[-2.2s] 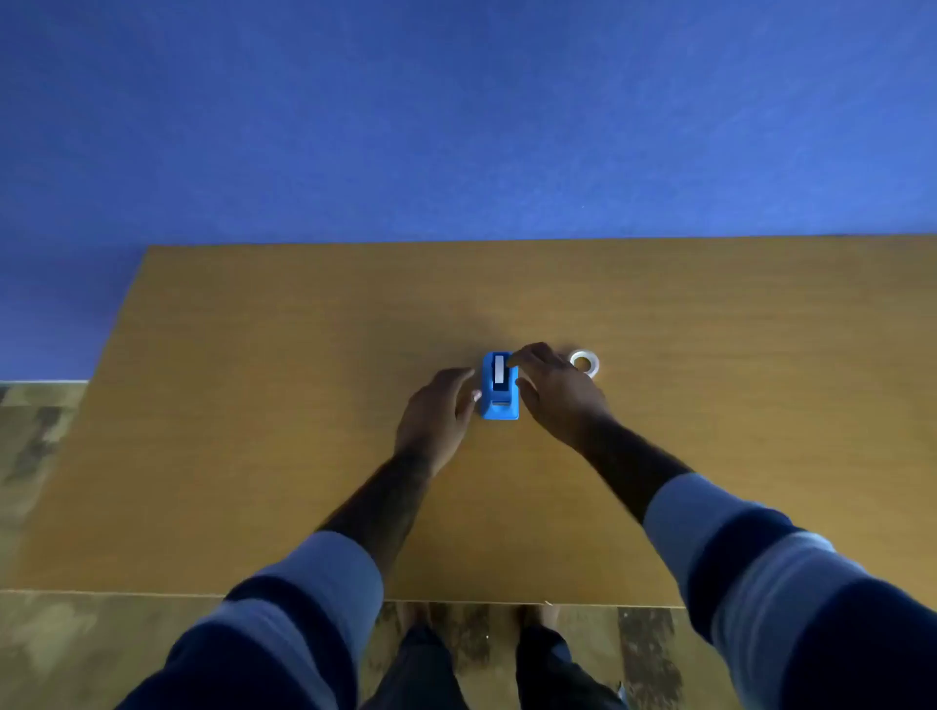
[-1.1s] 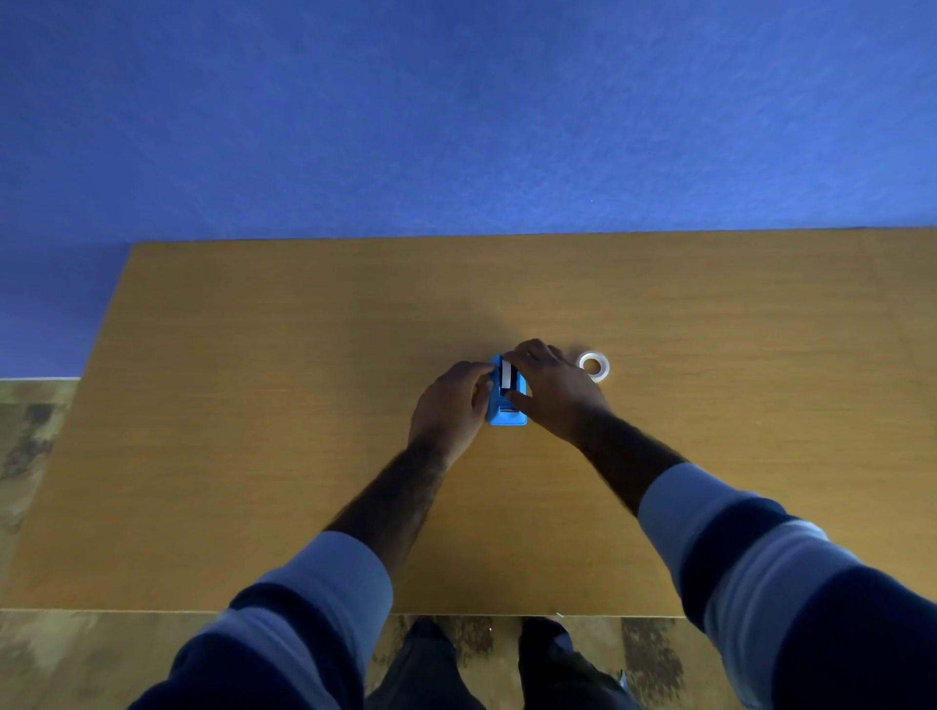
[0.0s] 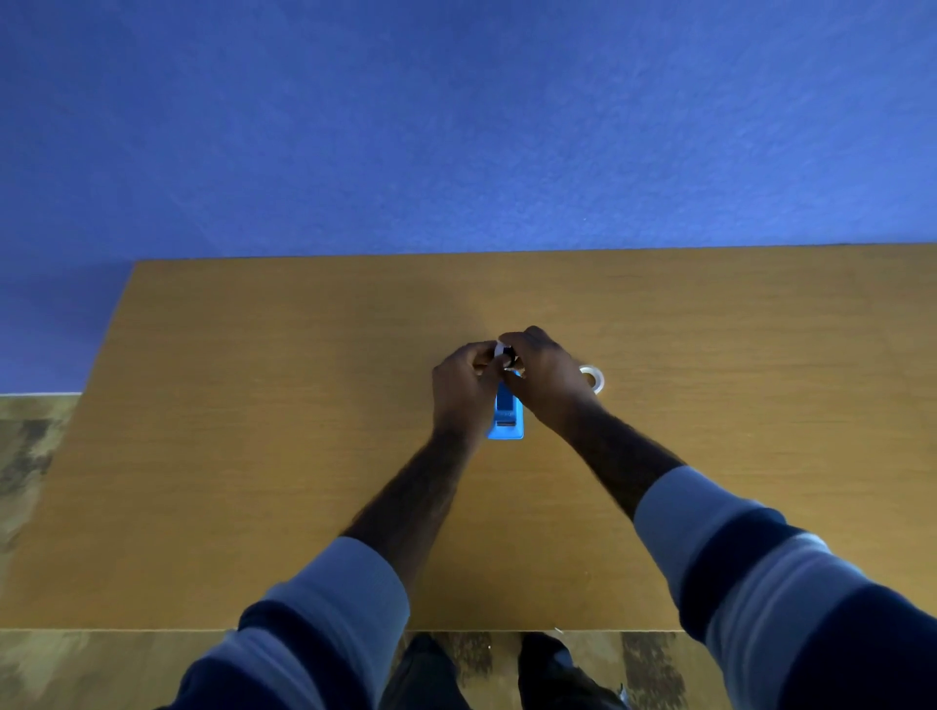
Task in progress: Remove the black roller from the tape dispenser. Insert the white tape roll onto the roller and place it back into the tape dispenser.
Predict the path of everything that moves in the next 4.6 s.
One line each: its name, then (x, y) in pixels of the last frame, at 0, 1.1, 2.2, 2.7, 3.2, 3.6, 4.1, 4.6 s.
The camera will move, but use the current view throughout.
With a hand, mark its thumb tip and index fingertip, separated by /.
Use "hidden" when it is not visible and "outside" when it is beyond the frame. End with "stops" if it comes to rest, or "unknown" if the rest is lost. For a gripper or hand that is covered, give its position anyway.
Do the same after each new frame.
white tape roll: (499, 356) (496, 317) stops
white tape roll: (590, 381) (590, 381) (590, 381) (586, 383) (582, 385) (586, 367) (529, 356) (510, 367)
black roller: (507, 359) (533, 322) (497, 362) (500, 376) (502, 381) (494, 375) (505, 364) (501, 370)
left hand: (503, 353)/(502, 350) (486, 310)/(486, 311) (487, 355)/(494, 371) (496, 377)/(494, 383) (495, 378)/(493, 383) (491, 373)/(492, 378) (498, 361)/(496, 366) (498, 366)/(499, 370)
right hand: (507, 372)/(502, 345) (539, 330)/(538, 322) (504, 371)/(500, 358) (547, 376)/(546, 355) (581, 404)/(584, 376) (579, 376)/(583, 347) (522, 376)/(526, 340) (506, 382)/(508, 347)

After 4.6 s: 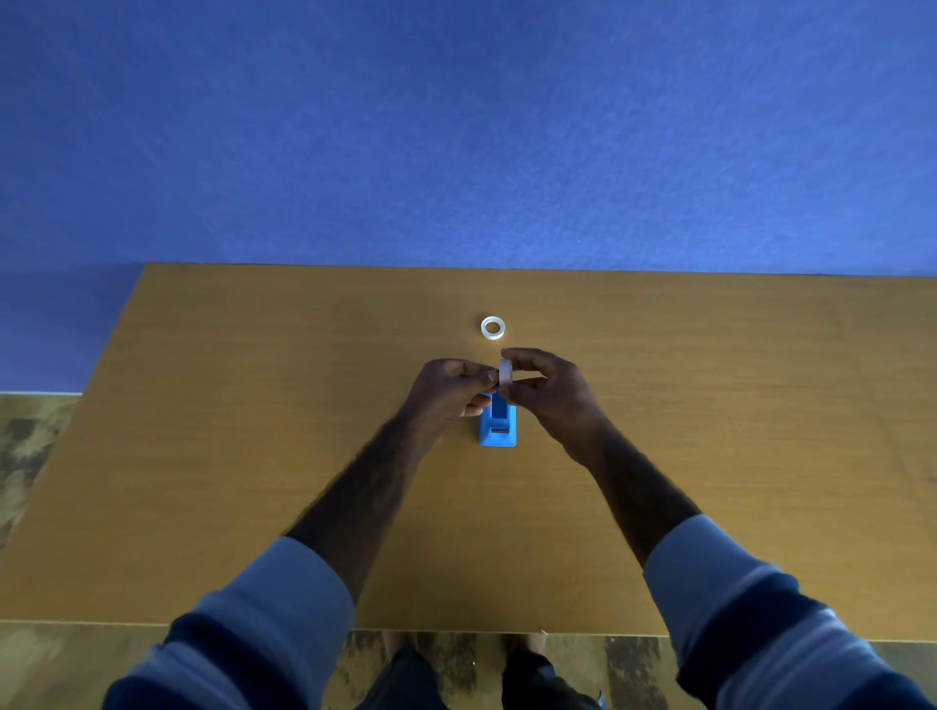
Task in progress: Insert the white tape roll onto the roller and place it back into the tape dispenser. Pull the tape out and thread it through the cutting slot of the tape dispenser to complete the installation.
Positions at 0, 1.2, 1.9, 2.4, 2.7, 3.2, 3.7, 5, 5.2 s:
white tape roll: (505, 375) (503, 379) (502, 389) stops
black roller: (496, 378) (497, 380) (497, 389) (496, 395) (497, 397) (497, 397) hidden hidden hidden
left hand: (494, 374)/(494, 378) (504, 382)/(499, 377) (500, 393)/(493, 385) (492, 395)/(490, 387) (480, 397)/(484, 384) (498, 411)/(489, 379) (498, 416)/(498, 382) (505, 415)/(496, 385) (504, 410)/(498, 384)
right hand: (501, 389)/(504, 357) (502, 397)/(496, 363) (502, 411)/(496, 380) (500, 413)/(495, 388) (501, 411)/(495, 389) (503, 409)/(500, 378) (504, 401)/(502, 384) (505, 376)/(505, 381) (506, 378)/(505, 383)

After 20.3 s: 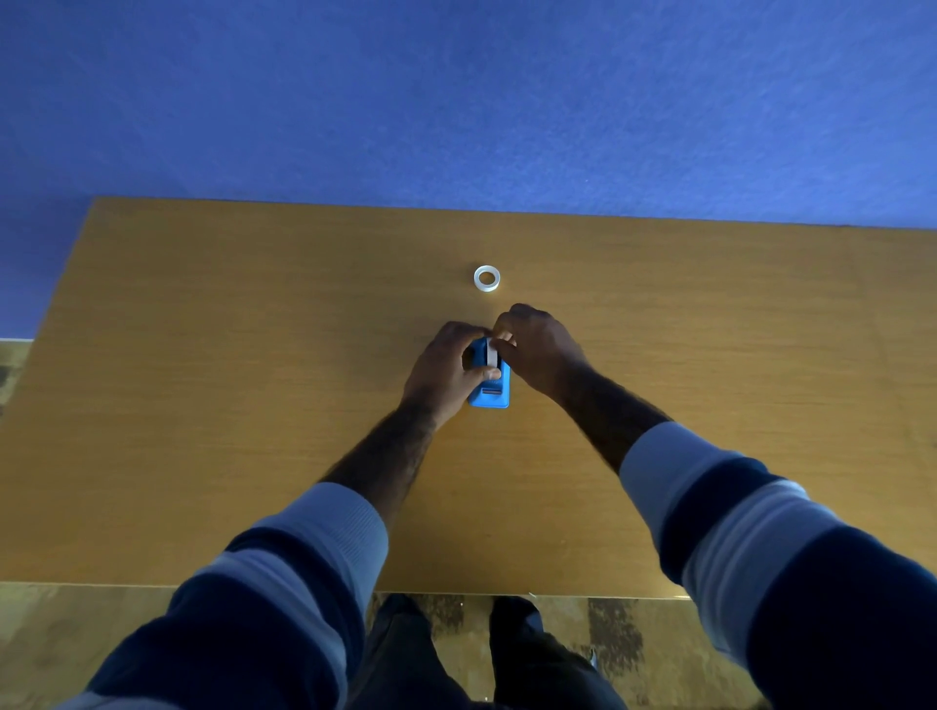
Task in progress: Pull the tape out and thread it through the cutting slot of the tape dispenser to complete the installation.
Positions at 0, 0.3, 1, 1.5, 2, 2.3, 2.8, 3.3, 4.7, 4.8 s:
left hand: (494, 375)/(488, 339) (493, 377)/(486, 343) (493, 377)/(487, 346) (493, 379)/(488, 345) (493, 376)/(485, 344) (496, 383)/(485, 340) (487, 412)/(492, 334) stops
right hand: (498, 340)/(497, 336) (497, 334)/(500, 336) (494, 335)/(497, 333) (504, 338)/(500, 336) (494, 341)/(495, 340) (493, 344)/(497, 340) (497, 366)/(496, 348) (514, 378)/(507, 386) (486, 364)/(483, 370) (487, 367)/(483, 372)

